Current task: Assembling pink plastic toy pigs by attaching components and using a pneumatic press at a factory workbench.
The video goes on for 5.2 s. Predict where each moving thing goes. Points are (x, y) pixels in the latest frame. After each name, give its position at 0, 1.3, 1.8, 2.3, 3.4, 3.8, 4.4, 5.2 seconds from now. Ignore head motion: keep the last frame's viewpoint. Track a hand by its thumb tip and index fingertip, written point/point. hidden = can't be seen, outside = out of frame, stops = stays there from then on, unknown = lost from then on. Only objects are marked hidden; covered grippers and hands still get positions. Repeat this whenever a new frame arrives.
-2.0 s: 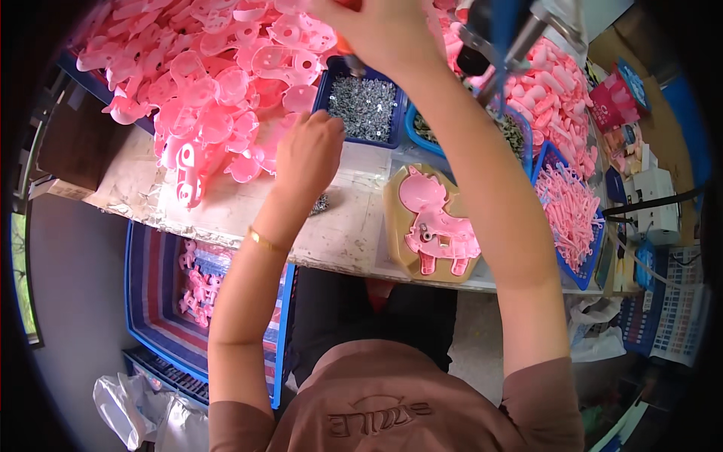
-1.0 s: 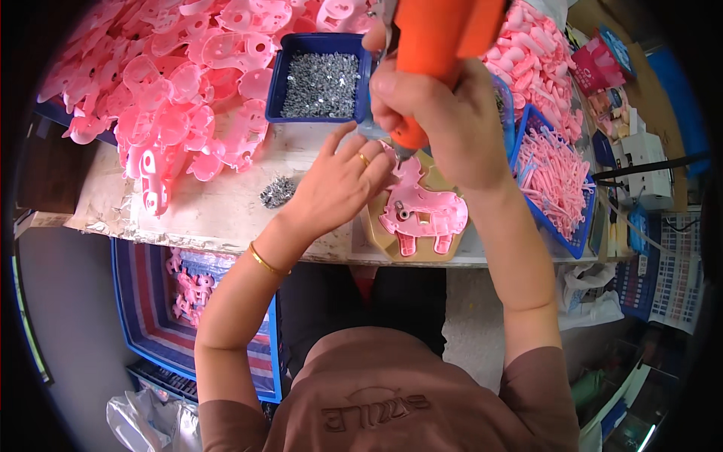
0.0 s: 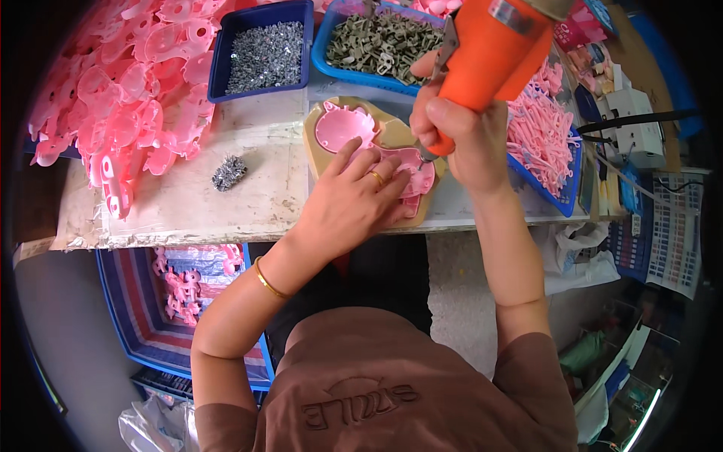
orange electric screwdriver: (488, 56) (456, 50) hidden hidden hidden hidden hidden hidden
black pneumatic driver with blue hose: outside outside outside (428, 45) (503, 4) (441, 18) stops
pink toy body shell: (390, 167) (390, 167) (390, 167) (390, 167) (390, 167) (363, 215) hidden hidden
small pink leg piece: hidden hidden hidden hidden hidden hidden (425, 180) (407, 180)
left hand: (404, 209)/(404, 177) (400, 208)/(401, 177) (378, 248)/(390, 225) (381, 229)/(388, 189) (379, 222)/(380, 182) (296, 261)/(296, 248) (364, 255)/(384, 210) (406, 230)/(414, 199)
right hand: (430, 101)/(411, 67) (389, 111)/(389, 68) unknown

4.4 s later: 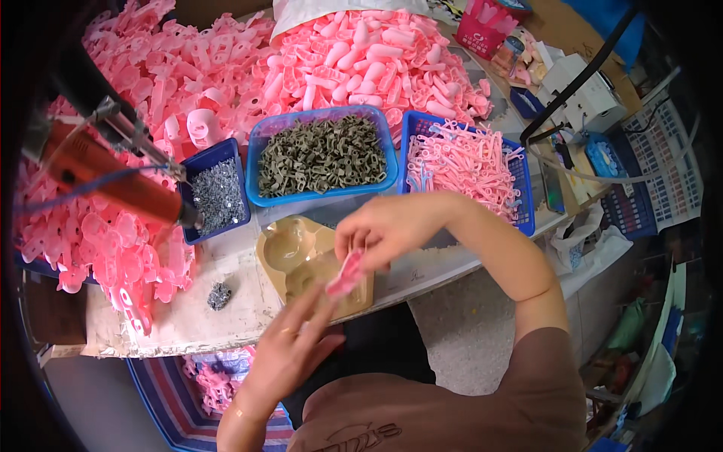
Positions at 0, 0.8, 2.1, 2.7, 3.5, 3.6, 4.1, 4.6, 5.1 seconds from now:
pink toy body shell: hidden hidden (125, 256) (182, 310) (280, 291) (281, 288) (296, 289) (306, 282) (312, 281)
small pink leg piece: (346, 275) (346, 272) hidden (354, 291) stops
small pink leg piece: hidden (388, 101) hidden (324, 302) stops
left hand: (329, 341)/(327, 305) (369, 308)/(363, 282) (110, 282)/(114, 283) (204, 270)/(218, 245) (330, 304)/(278, 257) (329, 303)/(279, 255) (351, 295)/(320, 247) (363, 292)/(334, 243) (364, 291)/(328, 244)
right hand: (359, 263)/(345, 256) (392, 100)/(386, 88) (309, 306)/(299, 308) (277, 292)/(260, 251) (352, 291)/(331, 287) (347, 288)/(330, 286) (369, 272)/(347, 241) stops

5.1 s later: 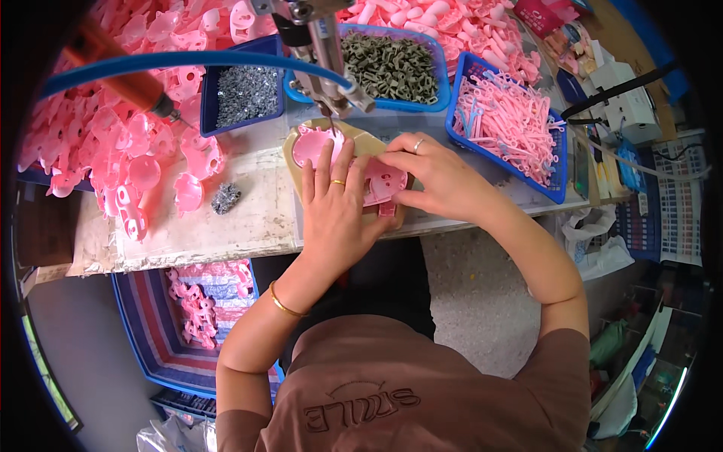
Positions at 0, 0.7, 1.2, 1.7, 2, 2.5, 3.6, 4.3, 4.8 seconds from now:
pink toy body shell: (361, 174) (364, 175) (344, 180) stops
light blue plastic lever: hidden hidden hidden (451, 143) (377, 168) (364, 168) (366, 168) (344, 179) (345, 178)
small olive-grey plastic clip: hidden hidden hidden hidden hidden (424, 74) hidden (349, 166) (348, 174)
left hand: (390, 217)/(365, 157) (387, 220)/(361, 154) (382, 221)/(362, 154) (403, 201)/(402, 152) (377, 185)/(375, 179) (374, 180)/(371, 173) (349, 158)/(340, 159) (333, 160)/(340, 170) (332, 164)/(336, 179)
right hand: (397, 199)/(381, 161) (395, 201)/(379, 162) (483, 115)/(478, 102) (483, 149)/(485, 139) (420, 116)/(418, 107) (421, 66)/(424, 64) (368, 180)/(372, 166) (356, 181)/(359, 174) (356, 181)/(365, 173)

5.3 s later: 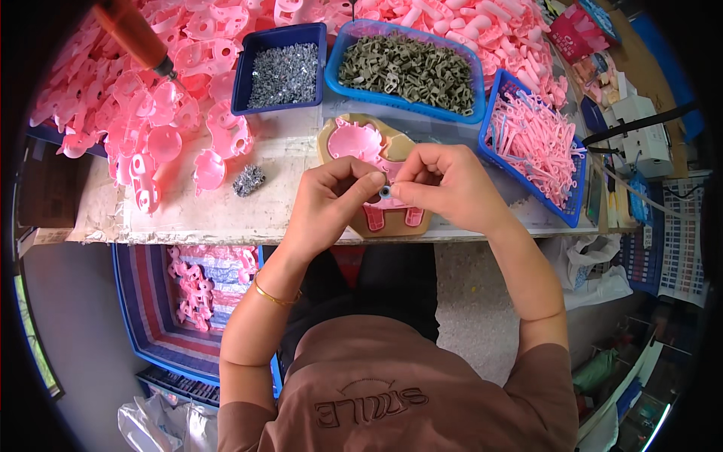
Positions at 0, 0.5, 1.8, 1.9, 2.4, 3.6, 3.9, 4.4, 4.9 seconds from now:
orange electric screwdriver: (133, 34) (133, 34) (133, 34) (133, 34) (133, 34) (133, 34) (133, 34) (133, 34) (202, 32)
light blue plastic lever: (383, 192) (381, 190) (369, 191) (370, 191) (370, 191) (390, 185) (390, 184) stops
small olive-grey plastic clip: (387, 189) (383, 188) (367, 188) stops
left hand: (378, 175)/(378, 186) (373, 182)/(376, 181) (368, 209)/(363, 171) (368, 209)/(364, 171) (370, 210)/(361, 173) (373, 210)/(358, 177) (374, 210)/(359, 177) (374, 211)/(360, 171) (283, 149)/(280, 142)
right hand: (395, 191)/(403, 189) (392, 194)/(393, 186) (382, 187)/(384, 185) (382, 187)/(385, 185) (386, 194)/(386, 188) (423, 184)/(421, 176) (420, 185)/(425, 182) (320, 135)/(323, 94) (163, 36)/outside

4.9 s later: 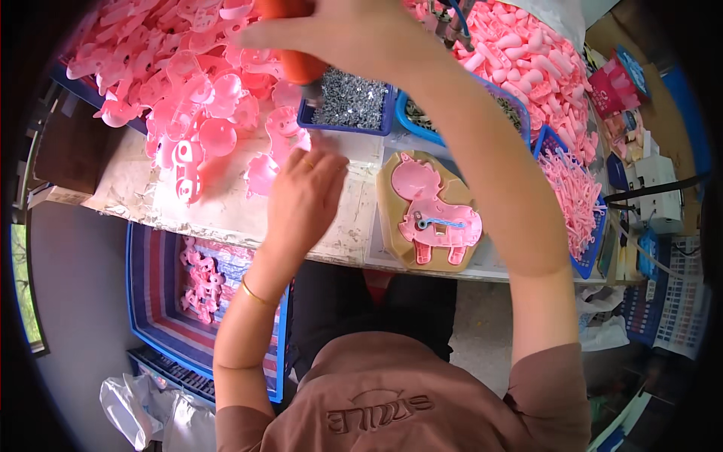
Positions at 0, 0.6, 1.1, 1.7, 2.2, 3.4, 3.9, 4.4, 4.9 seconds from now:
orange electric screwdriver: (296, 40) (432, 62) (499, 104) (528, 131) (531, 139) (406, 65) outside stops
black pneumatic driver with blue hose: (452, 20) (452, 20) hidden hidden hidden hidden (445, 53) (501, 140) (487, 157)
left hand: (343, 172)/(341, 165) (360, 110)/(353, 105) (424, 216)/(430, 202) (439, 237)/(445, 206) (442, 252)/(448, 220) (421, 259)/(431, 247) (420, 274)/(439, 247) (428, 264)/(440, 228) (427, 264)/(438, 229)
right hand: (257, 31)/outside (393, 80)/(396, 24) (445, 139)/(429, 99) (464, 172)/(448, 131) (483, 172)/(475, 145) (469, 82)/(489, 21) unknown

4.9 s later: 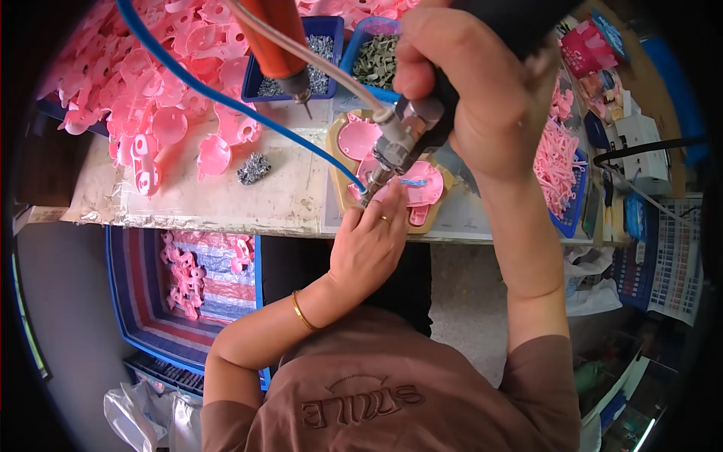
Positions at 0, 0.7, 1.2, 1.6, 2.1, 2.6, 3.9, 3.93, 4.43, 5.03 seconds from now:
black pneumatic driver with blue hose: (435, 102) outside stops
pink toy body shell: (395, 179) (397, 169) (155, 300) hidden hidden hidden hidden hidden hidden hidden
pink toy body shell: (232, 133) (232, 133) (232, 133) (232, 133) (232, 133) (232, 133) (338, 180) (361, 170) (385, 172) (395, 176)
small pink leg piece: hidden hidden hidden (430, 161) (409, 195) (412, 192) hidden hidden hidden (415, 217)
small pink leg piece: hidden hidden hidden hidden hidden (443, 107) (380, 214) stops
light blue plastic lever: (412, 183) (433, 178) hidden hidden hidden hidden hidden hidden hidden hidden
left hand: (392, 230)/(400, 191) (400, 220)/(411, 203) (155, 304)/(146, 285) (391, 212)/(411, 158) (389, 225)/(410, 206) (402, 234)/(417, 209) (288, 213)/(270, 159) (307, 205)/(280, 134) (376, 223)/(359, 149) (388, 221)/(388, 153)
right hand: (406, 9)/outside (512, 35)/(510, 34) (493, 53)/(499, 49) (441, 168)/(442, 157) (535, 75)/(542, 80) (464, 126)/(464, 119) (383, 229)/(370, 216) (396, 224)/(386, 214) (411, 218)/(395, 204) (438, 206)/(434, 173)

